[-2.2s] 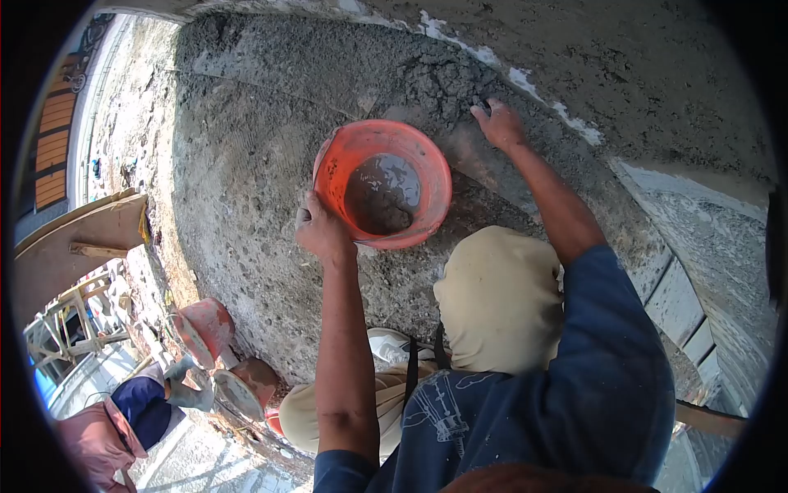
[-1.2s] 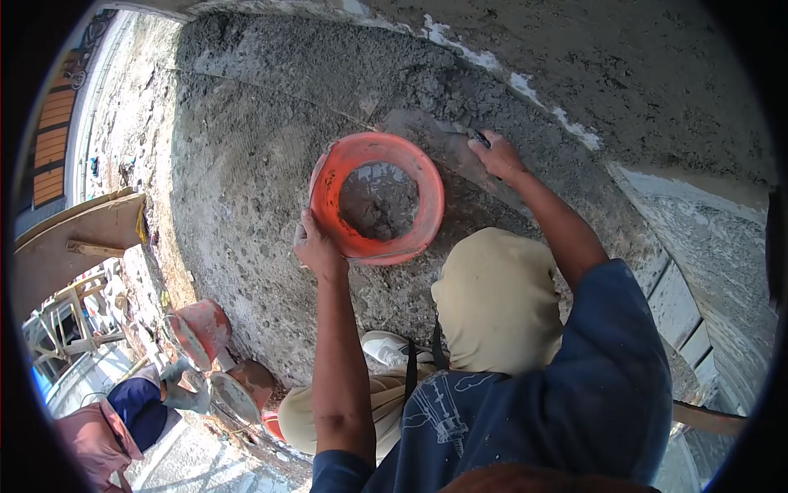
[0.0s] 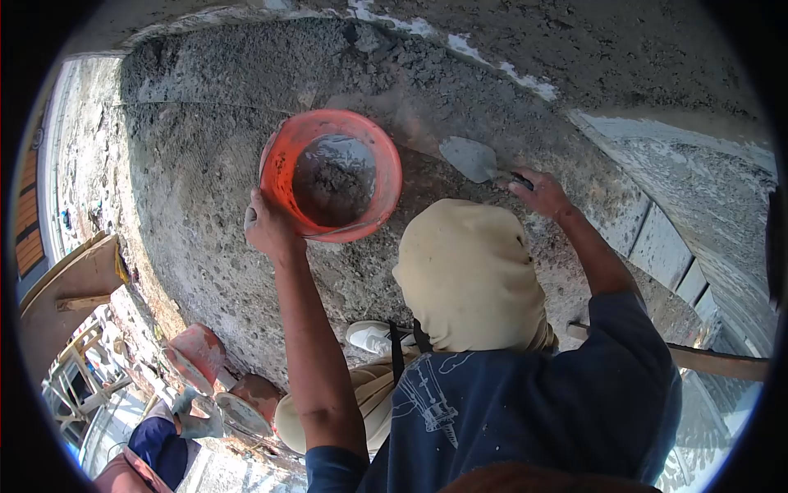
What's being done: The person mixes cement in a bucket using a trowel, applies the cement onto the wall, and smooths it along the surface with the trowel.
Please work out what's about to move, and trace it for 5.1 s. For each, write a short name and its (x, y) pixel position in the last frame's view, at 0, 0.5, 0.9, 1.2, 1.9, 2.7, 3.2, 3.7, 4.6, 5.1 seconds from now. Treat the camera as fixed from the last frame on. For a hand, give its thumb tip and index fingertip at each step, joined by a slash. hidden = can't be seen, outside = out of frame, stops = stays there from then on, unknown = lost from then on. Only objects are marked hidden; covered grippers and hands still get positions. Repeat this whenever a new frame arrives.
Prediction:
orange cement bucket: (331, 175) (335, 176) (342, 170) (326, 188) stops
metal trowel with black handle: (485, 166) (443, 75) (401, 122) (574, 210) (534, 211) (515, 199) (519, 196) (514, 199) (526, 198) (547, 183)
left hand: (251, 191)/(273, 196) (259, 193)/(280, 196) (263, 169)/(282, 174) (253, 211)/(267, 203) (257, 219)/(268, 210) stops
right hand: (511, 187)/(512, 171) (446, 81)/(460, 71) (447, 157)/(451, 128) (559, 231)/(567, 234) (523, 247)/(535, 238) (545, 212)/(542, 194) (549, 207)/(545, 188) (542, 205)/(539, 186) (529, 200)/(529, 199) (541, 176)/(537, 181)

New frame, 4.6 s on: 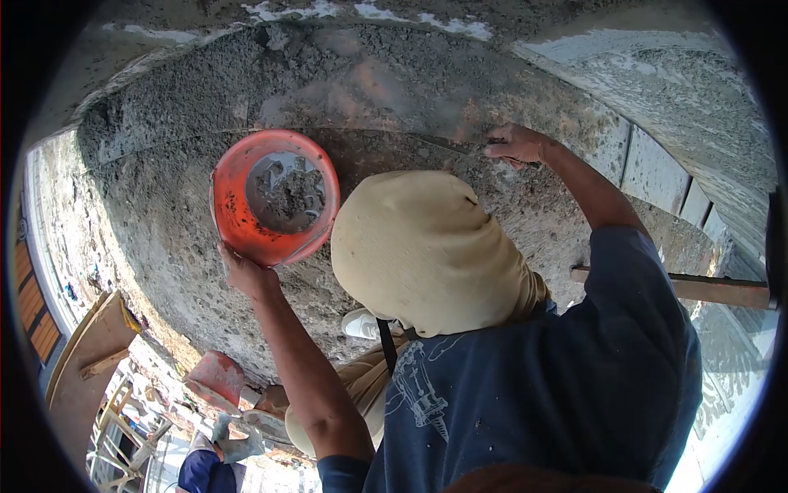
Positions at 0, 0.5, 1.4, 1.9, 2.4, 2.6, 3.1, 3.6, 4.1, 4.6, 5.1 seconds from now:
metal trowel with black handle: (483, 147) (503, 125) (427, 76) (498, 119) (485, 79) (466, 94) (461, 98) (408, 106) (374, 58) (411, 104) (322, 46)
right hand: (485, 148)/(488, 146) (492, 119)/(493, 126) (410, 109)/(434, 91) (468, 137)/(481, 139) (454, 92)/(463, 96) (449, 135)/(463, 128) (435, 130)/(454, 121) (431, 110)/(435, 91) (378, 75)/(385, 54) (445, 114)/(451, 100) (328, 52)/(340, 36)

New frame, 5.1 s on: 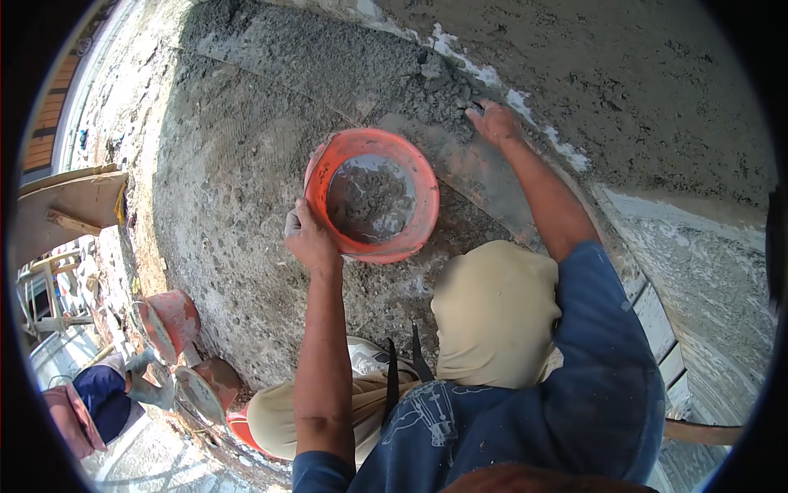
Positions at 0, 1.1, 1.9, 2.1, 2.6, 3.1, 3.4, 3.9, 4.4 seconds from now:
orange cement bucket: (372, 195) (356, 206) (358, 208) (355, 211) (354, 211) (356, 208) (358, 206) (362, 200) (363, 200)
metal trowel with black handle: (465, 104) (382, 202) (400, 216) (370, 217) (349, 227) (381, 213) (451, 121) (392, 113) (390, 114)
left hand: (298, 200)/(317, 210) (289, 202)/(307, 211) (295, 204)/(318, 212) (294, 207)/(316, 215) (291, 208)/(312, 215) stops
right hand: (469, 111)/(481, 104) (395, 208)/(385, 187) (406, 225)/(407, 202) (376, 226)/(375, 202) (364, 228)/(359, 221) (407, 221)/(396, 197) (486, 147)/(492, 122) (414, 125)/(424, 114) (412, 125)/(424, 113)

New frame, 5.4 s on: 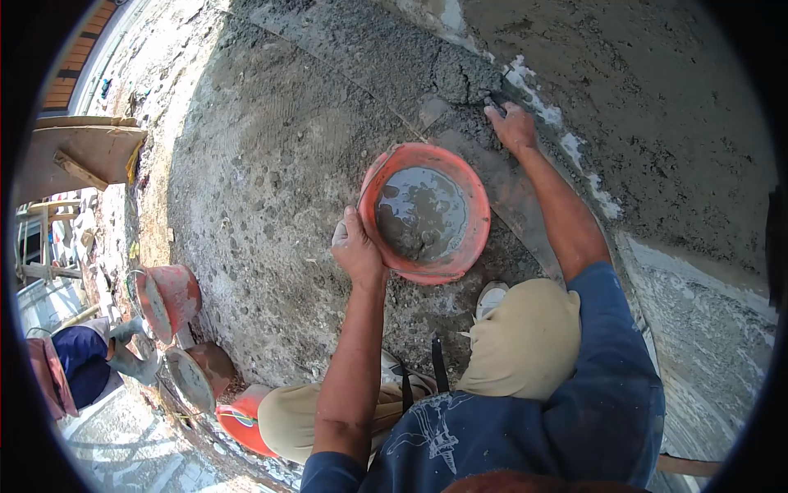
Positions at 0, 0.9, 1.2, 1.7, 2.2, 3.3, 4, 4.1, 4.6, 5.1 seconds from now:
orange cement bucket: (425, 213) (409, 237) (406, 240) (397, 243) (405, 240) stops
metal trowel with black handle: (485, 96) (450, 195) (434, 249) (433, 249) (439, 249) (439, 253) (426, 199) (412, 195) (439, 196) (440, 250)
left hand: (347, 210)/(366, 212) (342, 211)/(358, 214) (344, 208)/(360, 216) (336, 217)/(350, 217) (339, 217)/(356, 221) (342, 214)/(356, 216) stops
right hand: (487, 110)/(505, 105) (504, 207)/(498, 178) (459, 256)/(456, 243) (442, 263)/(443, 238) (467, 264)/(465, 253) (439, 269)/(451, 245) (481, 208)/(475, 199) (449, 207)/(445, 201) (472, 215)/(463, 200) (455, 262)/(461, 244)

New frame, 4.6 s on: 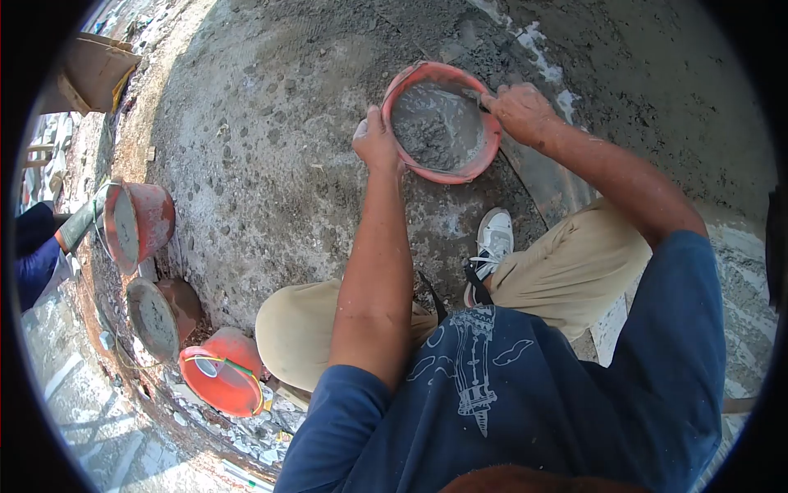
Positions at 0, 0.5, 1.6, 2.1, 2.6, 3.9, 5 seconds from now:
metal trowel with black handle: (473, 97) (476, 136) (461, 86) (471, 123) (439, 120) (438, 111) (443, 113)
left hand: (372, 107)/(384, 107) (373, 109)/(386, 111) (371, 108)/(385, 111) (370, 111)/(387, 117) (370, 118)/(386, 127) unknown
right hand: (501, 116)/(493, 104) (494, 143)/(491, 137) (496, 101)/(491, 93) (502, 125)/(508, 121) (459, 119)/(457, 116) (454, 125)/(457, 105) (448, 116)/(450, 92)

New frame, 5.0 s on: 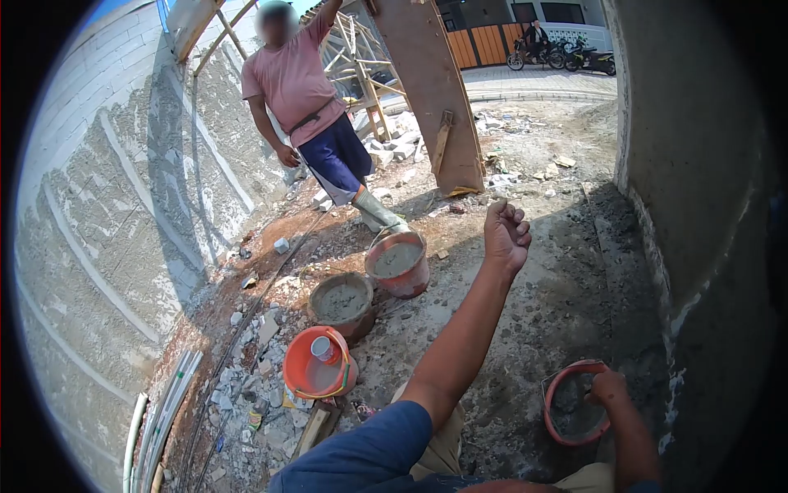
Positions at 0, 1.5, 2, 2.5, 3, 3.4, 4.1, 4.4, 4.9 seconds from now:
metal trowel with black handle: (586, 396) (609, 373) (594, 378) (610, 418) (583, 425) (588, 411) (609, 367) (610, 400) (595, 409)
left hand: (503, 198)/(508, 213) (548, 342)/(548, 350) (547, 343)/(548, 350) (559, 358)/(563, 371) (562, 364)/(564, 376) stops
right hand: (587, 398)/(600, 387) (626, 382)/(635, 373) (612, 386)/(613, 387) (620, 443)/(626, 427) (585, 429)/(583, 433) (598, 423)/(596, 418) (626, 386)/(624, 378) (616, 420)/(618, 415) (600, 420)/(603, 423)

